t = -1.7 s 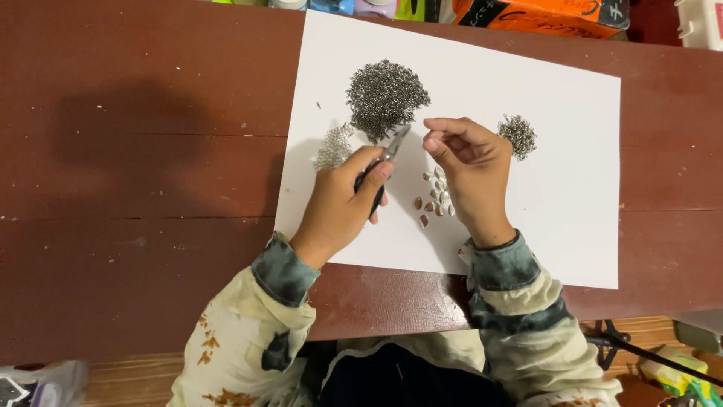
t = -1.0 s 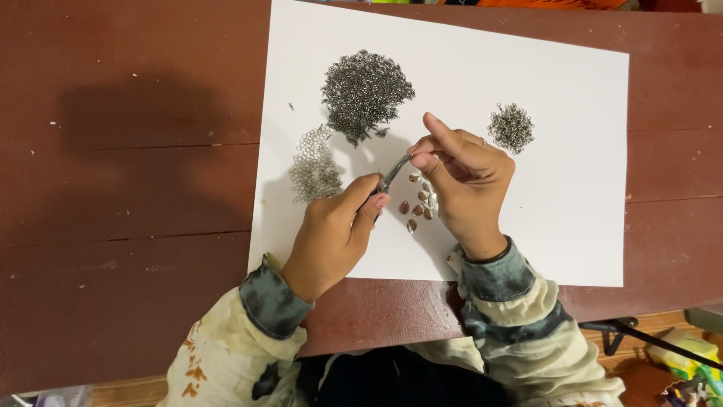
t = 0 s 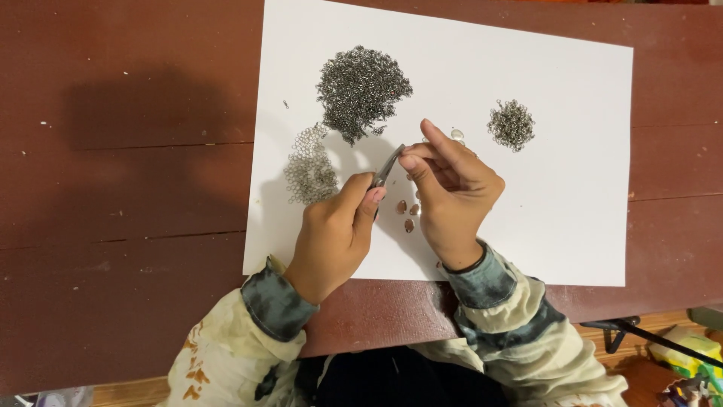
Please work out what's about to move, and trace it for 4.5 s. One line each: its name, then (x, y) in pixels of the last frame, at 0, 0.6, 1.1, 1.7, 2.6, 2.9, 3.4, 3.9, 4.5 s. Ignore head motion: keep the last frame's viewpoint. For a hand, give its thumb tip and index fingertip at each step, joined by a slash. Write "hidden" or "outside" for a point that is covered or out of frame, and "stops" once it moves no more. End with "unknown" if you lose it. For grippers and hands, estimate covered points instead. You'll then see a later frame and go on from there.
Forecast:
black-handled needle-nose pliers: (377, 182) (344, 160) (345, 159) (348, 161) (370, 177) (387, 191) (387, 190) stops
small silver jump ring: hidden hidden hidden hidden (405, 158) (420, 160) (420, 160) (412, 157) (409, 155)
left hand: (377, 195)/(380, 187) (342, 172)/(351, 173) (341, 172)/(350, 173) (346, 173)/(354, 173) (367, 189)/(375, 186) (384, 204)/(390, 194) (385, 203)/(389, 189) (380, 199)/(384, 189) (378, 200)/(383, 205)
right hand: (402, 156)/(428, 123) (409, 183)/(404, 175) (412, 179)/(405, 175) (407, 181)/(403, 178) (406, 154)/(416, 145) (423, 152)/(444, 117) (422, 163)/(450, 118) (410, 163)/(453, 117) (411, 158)/(445, 108)

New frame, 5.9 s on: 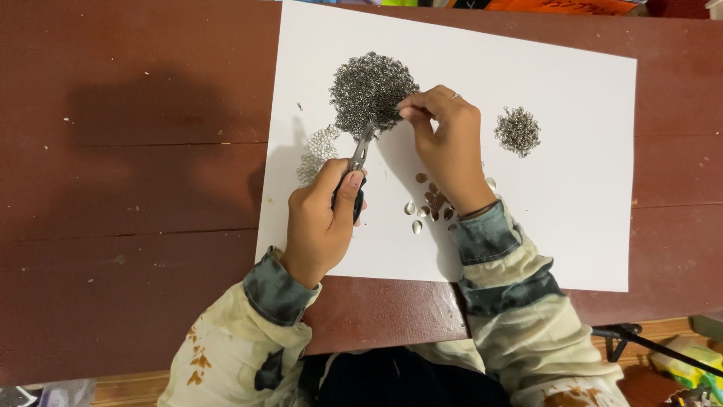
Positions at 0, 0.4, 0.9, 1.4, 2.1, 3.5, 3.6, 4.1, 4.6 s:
black-handled needle-nose pliers: (356, 164) (363, 170) (373, 178) (379, 185) (369, 180) (373, 183) stops
small dark metal clasp: (398, 110) (400, 114) (398, 141) (406, 150) stops
left hand: (349, 175)/(362, 182) (357, 179)/(370, 187) (367, 185)/(382, 193) (376, 194)/(389, 209) (366, 192)/(364, 181) (368, 197)/(369, 188) (368, 197)/(366, 195) (369, 199)/(368, 203) (373, 198)/(371, 205)
right hand: (403, 106)/(402, 108) (400, 120)/(405, 113) (400, 145)/(411, 122) (405, 145)/(419, 107) (406, 147)/(416, 85) (403, 146)/(421, 78) (403, 147)/(421, 79) stops

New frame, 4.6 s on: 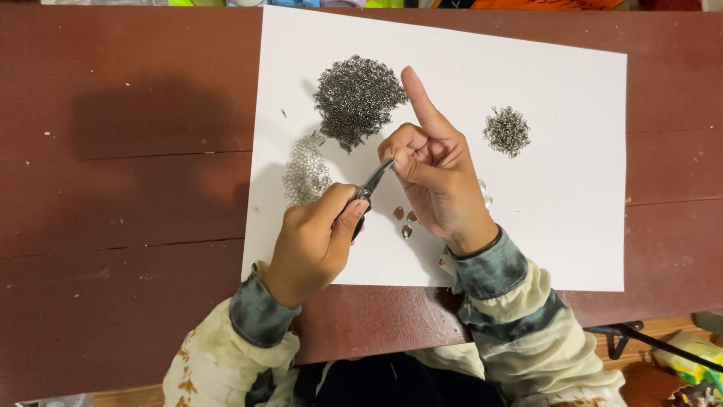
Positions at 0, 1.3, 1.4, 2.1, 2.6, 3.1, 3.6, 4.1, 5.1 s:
black-handled needle-nose pliers: (363, 193) (360, 192) (360, 193) (359, 193) (361, 196) (357, 192) (319, 171) (269, 146) (263, 138)
small dark metal clasp: (393, 159) (390, 159) (390, 160) (392, 162) (393, 162) (390, 159) (390, 152) (347, 157) hidden
left hand: (358, 207)/(358, 214) (355, 199)/(362, 213) (354, 199)/(360, 217) (350, 195)/(352, 219) (351, 199)/(354, 220) (349, 200)/(354, 214) (311, 181)/(324, 189) (263, 154)/(282, 163) (262, 147)/(280, 153)
right hand: (390, 159)/(407, 78) (387, 153)/(389, 101) (389, 152)/(388, 101) (388, 157)/(393, 92) (387, 157)/(391, 89) (387, 158)/(391, 89) (390, 143)/(385, 139) (348, 155)/(354, 156) (330, 185)/(328, 181)

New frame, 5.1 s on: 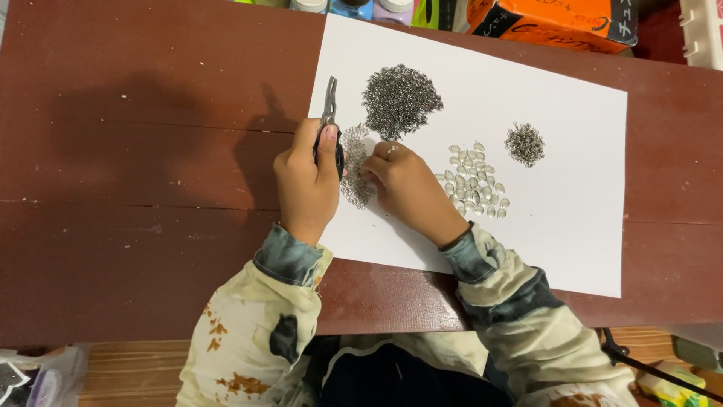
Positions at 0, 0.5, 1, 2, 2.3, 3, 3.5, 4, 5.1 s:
black-handled needle-nose pliers: (327, 122) (332, 124) (338, 127) (405, 170) (403, 171) (408, 173) stops
small silver jump ring: hidden (374, 162) (379, 154) (429, 141) (427, 142) (433, 147) stops
left hand: (327, 129)/(336, 138) (331, 131)/(339, 144) (334, 134)/(344, 146) (400, 174)/(402, 186) (399, 175)/(400, 185) (403, 178)/(402, 194) (404, 178)/(403, 192) (405, 184)/(406, 183) (404, 184)/(406, 191)
right hand: (365, 178)/(364, 174) (379, 160)/(377, 159) (382, 160)/(379, 154) (428, 149)/(445, 115) (429, 146)/(446, 120) (425, 149)/(430, 139) (424, 151)/(428, 148) stops

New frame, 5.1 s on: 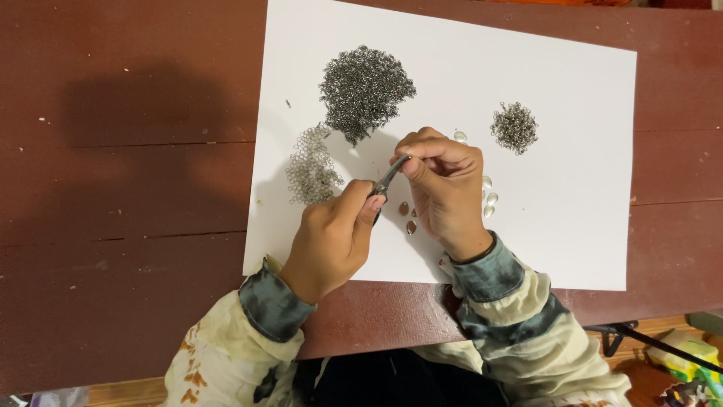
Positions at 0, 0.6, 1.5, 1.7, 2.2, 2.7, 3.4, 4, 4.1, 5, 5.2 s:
left hand: (375, 200)/(379, 204) (366, 194)/(373, 207) (373, 196)/(385, 217) (377, 199)/(386, 223) (381, 201)/(390, 226) (380, 203)/(391, 229) (381, 203)/(391, 229) (380, 204)/(392, 228) (379, 204)/(392, 228) (380, 206)/(390, 232) (380, 204)/(388, 233)
right hand: (402, 157)/(400, 150) (414, 148)/(411, 139) (410, 153)/(427, 119) (411, 152)/(428, 116) (413, 154)/(437, 112) (414, 155)/(441, 112) (413, 157)/(445, 112) (416, 157)/(449, 109) (418, 156)/(451, 108) (416, 156)/(458, 103) (415, 153)/(460, 99)

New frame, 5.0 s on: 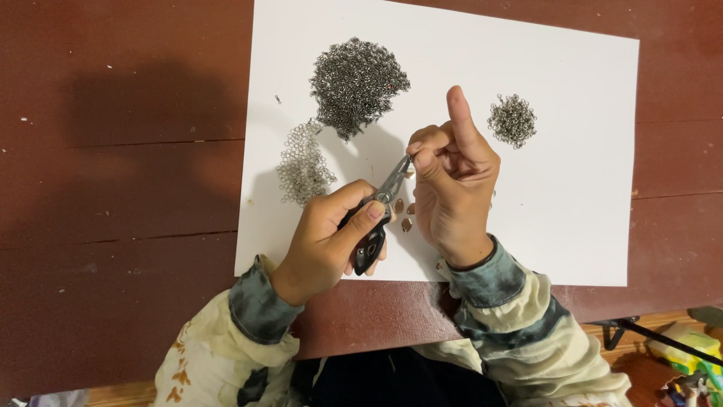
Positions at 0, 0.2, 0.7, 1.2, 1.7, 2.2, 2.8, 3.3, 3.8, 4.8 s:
black-handled needle-nose pliers: (382, 197) (379, 197) (378, 199) (368, 188) (370, 193) (372, 194) (365, 183) (492, 133) (505, 108) (282, 115)
small dark metal clasp: (411, 156) (409, 156) (410, 162) (409, 161) (409, 158) (409, 159) (407, 158) (524, 113) hidden hidden
left hand: (376, 206)/(387, 231) (376, 203)/(385, 233) (375, 204)/(377, 238) (363, 197)/(360, 189) (365, 206)/(364, 200) (368, 206)/(363, 214) (360, 198)/(367, 192) (495, 141)/(501, 150) (519, 127)/(520, 111) (298, 124)/(302, 128)
right hand: (414, 152)/(458, 96) (414, 149)/(460, 93) (413, 150)/(458, 87) (405, 152)/(444, 76) (405, 154)/(448, 70) (405, 153)/(451, 69) (408, 153)/(457, 67) (519, 120)/(616, 35) (542, 119)/(579, 67) (349, 174)/(342, 169)

